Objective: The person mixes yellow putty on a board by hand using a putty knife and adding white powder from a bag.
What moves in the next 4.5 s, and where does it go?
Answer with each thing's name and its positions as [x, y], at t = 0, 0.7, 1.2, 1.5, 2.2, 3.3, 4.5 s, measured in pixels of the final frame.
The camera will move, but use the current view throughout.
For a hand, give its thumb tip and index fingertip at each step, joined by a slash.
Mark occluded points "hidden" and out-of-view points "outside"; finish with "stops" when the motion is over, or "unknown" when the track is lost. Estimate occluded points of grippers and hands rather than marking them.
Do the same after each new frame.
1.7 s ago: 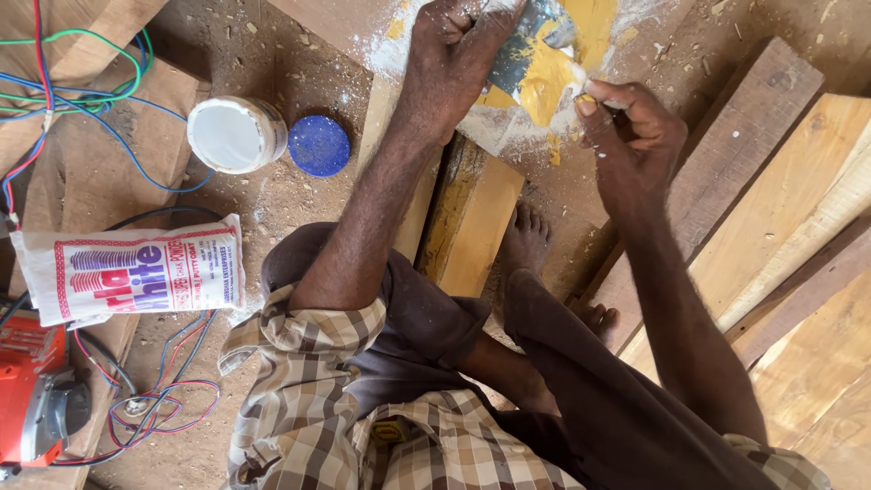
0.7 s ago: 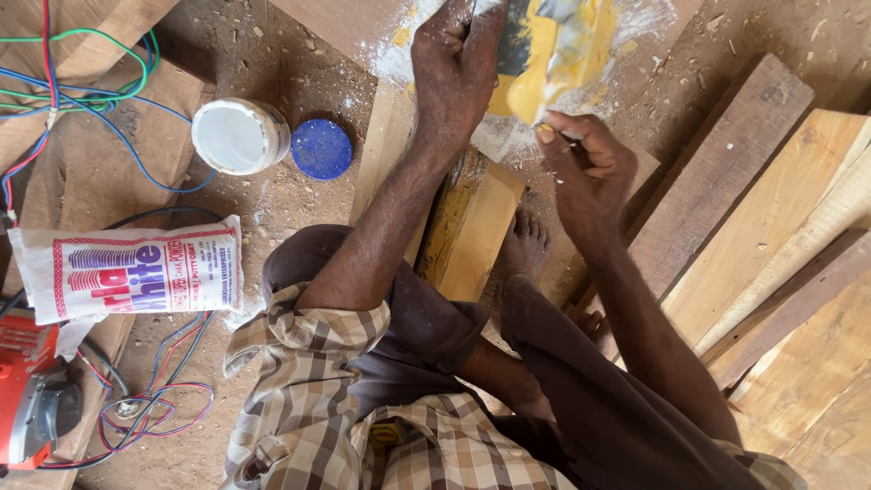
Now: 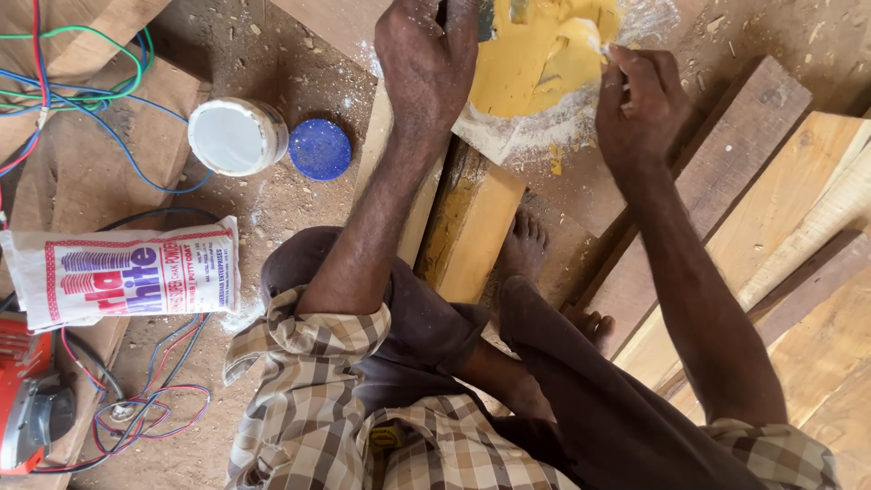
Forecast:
flat metal putty knife: [501, 14] [503, 14] [506, 17] [509, 18] [512, 14] [521, 25] [538, 16]
small putty-coated wooden stick: [599, 49] [623, 68] [624, 72] [625, 79] [637, 64] [694, 95] [597, 62]
left hand: outside/[458, 23] outside/[462, 6] outside/[463, 10] outside/[468, 7] [460, 0]/[471, 18] [469, 9]/[483, 12] [501, 28]/[503, 8]
right hand: [615, 56]/[611, 47] [647, 81]/[641, 76] [651, 85]/[651, 79] [644, 100]/[646, 83] [656, 73]/[661, 61] [707, 117]/[709, 103] [602, 81]/[603, 62]

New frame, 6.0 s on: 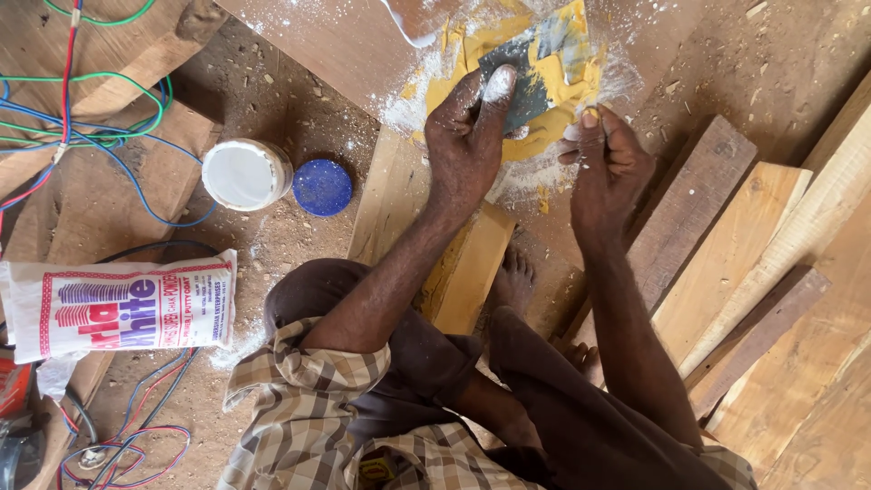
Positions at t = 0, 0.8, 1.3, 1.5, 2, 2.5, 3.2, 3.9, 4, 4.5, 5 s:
flat metal putty knife: [539, 68] [567, 76] [587, 67] [588, 73] [583, 72] outside [503, 54] [511, 52] [513, 50] [526, 59] [525, 70]
small putty-coated wooden stick: [591, 106] [567, 106] [575, 102] [575, 108] [604, 97] [664, 97] [614, 154] [605, 155] [607, 156] [631, 151] [611, 151]
left hand: [505, 89]/[508, 64] [538, 124]/[543, 84] [534, 137]/[552, 91] [530, 143]/[550, 101] [514, 118]/[558, 71] [475, 56]/[482, 18] [473, 99]/[475, 77] [483, 93]/[488, 81] [482, 94]/[486, 81] [493, 103]/[500, 87] [495, 110]/[500, 92]
right hand: [589, 120]/[580, 104] [566, 123]/[545, 128] [572, 119]/[556, 133] [570, 126]/[559, 139] [610, 120]/[591, 126] [656, 140]/[643, 127] [623, 167]/[631, 157] [623, 172]/[622, 163] [626, 175]/[625, 164] [640, 172]/[640, 161] [624, 165]/[617, 157]

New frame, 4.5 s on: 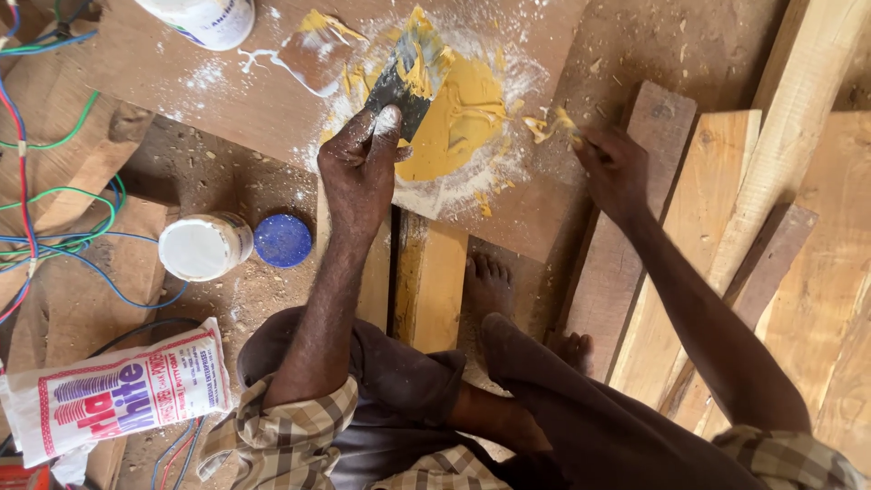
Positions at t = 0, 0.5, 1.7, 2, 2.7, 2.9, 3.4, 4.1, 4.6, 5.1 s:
flat metal putty knife: [411, 75] [417, 84] [323, 73] [323, 75] [333, 79] [338, 76] [340, 84] [333, 83] [387, 65] [347, 72]
small putty-coated wooden stick: [568, 125] [550, 131] [534, 35] [440, 114] [476, 113] [501, 122] [498, 149] [610, 176] [683, 206] [703, 200]
left hand: [394, 121]/[399, 105] [401, 126]/[403, 109] [280, 98]/[277, 114] [291, 103]/[307, 107] [300, 98]/[318, 101] [302, 97]/[320, 109] [302, 96]/[320, 96] [294, 100]/[296, 98] [345, 82]/[359, 82] [312, 85]/[316, 81]
right hand: [582, 142]/[580, 132] [566, 140]/[559, 134] [546, 77]/[539, 52] [460, 130]/[448, 116] [502, 144]/[493, 117] [518, 152]/[512, 128] [507, 166]/[500, 150] [615, 201]/[614, 186] [686, 228]/[677, 218] [703, 213]/[704, 208]

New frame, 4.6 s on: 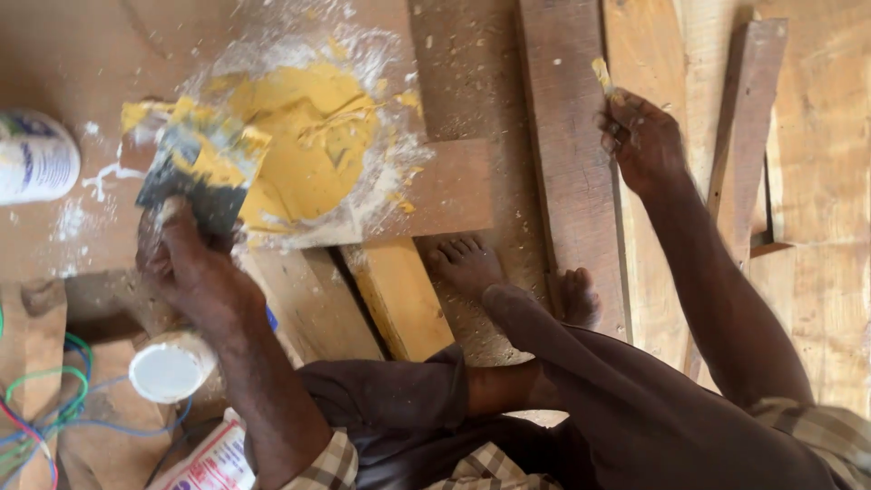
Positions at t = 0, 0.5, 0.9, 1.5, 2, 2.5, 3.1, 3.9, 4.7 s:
flat metal putty knife: [204, 166] [181, 193] [201, 181] [195, 184] [191, 187] [186, 184] [181, 189] stops
small putty-coated wooden stick: [604, 79] [639, 46] [642, 19] [643, 20] [642, 7] outside outside [647, 16] [645, 25]
left hand: [176, 210]/[190, 199] [155, 229]/[158, 220] [184, 222]/[181, 208] [189, 227]/[183, 218] [183, 225]/[177, 212] [183, 226]/[179, 215] [172, 229]/[169, 217] [168, 231]/[169, 226] [167, 230]/[166, 225]
right hand: [619, 100]/[607, 94] [646, 60]/[646, 53] [646, 42]/[651, 40] [657, 36]/[657, 19] [666, 33]/[653, 6] [486, 205]/[474, 189] [423, 283]/[410, 264] [419, 281]/[408, 263] [416, 282]/[407, 261]

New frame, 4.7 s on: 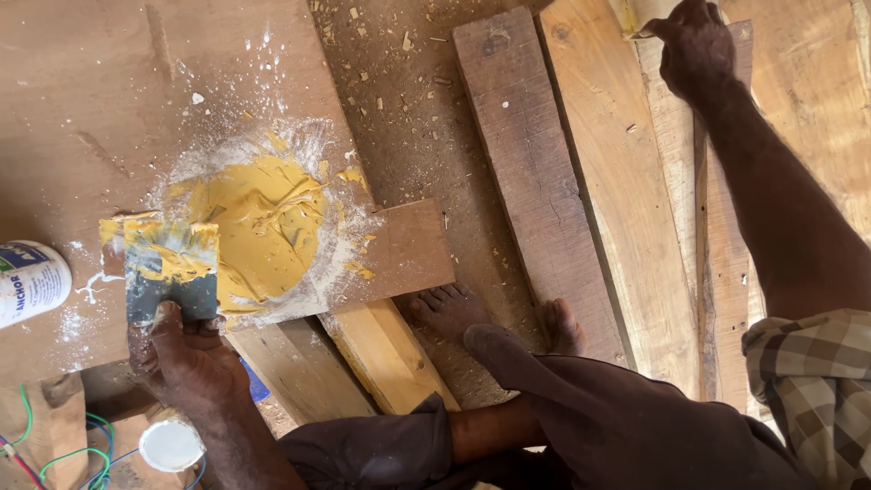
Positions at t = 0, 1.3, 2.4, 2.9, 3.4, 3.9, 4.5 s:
flat metal putty knife: [171, 272] [179, 267] [248, 233] [383, 116] [362, 91] [349, 102] [323, 195]
small putty-coated wooden stick: [636, 34] [661, 77] [389, 213] hidden hidden hidden hidden
left hand: [165, 310]/[164, 306] [175, 307]/[173, 301] [285, 268]/[272, 247] [347, 267]/[318, 236] [172, 298]/[170, 281] [132, 330]/[136, 315] [130, 328]/[167, 341]
right hand: [424, 315]/[415, 294] [432, 315]/[421, 298] [390, 227]/[375, 207] [407, 146]/[409, 141] [393, 93]/[365, 90] [353, 108]/[353, 99] [317, 194]/[321, 189]

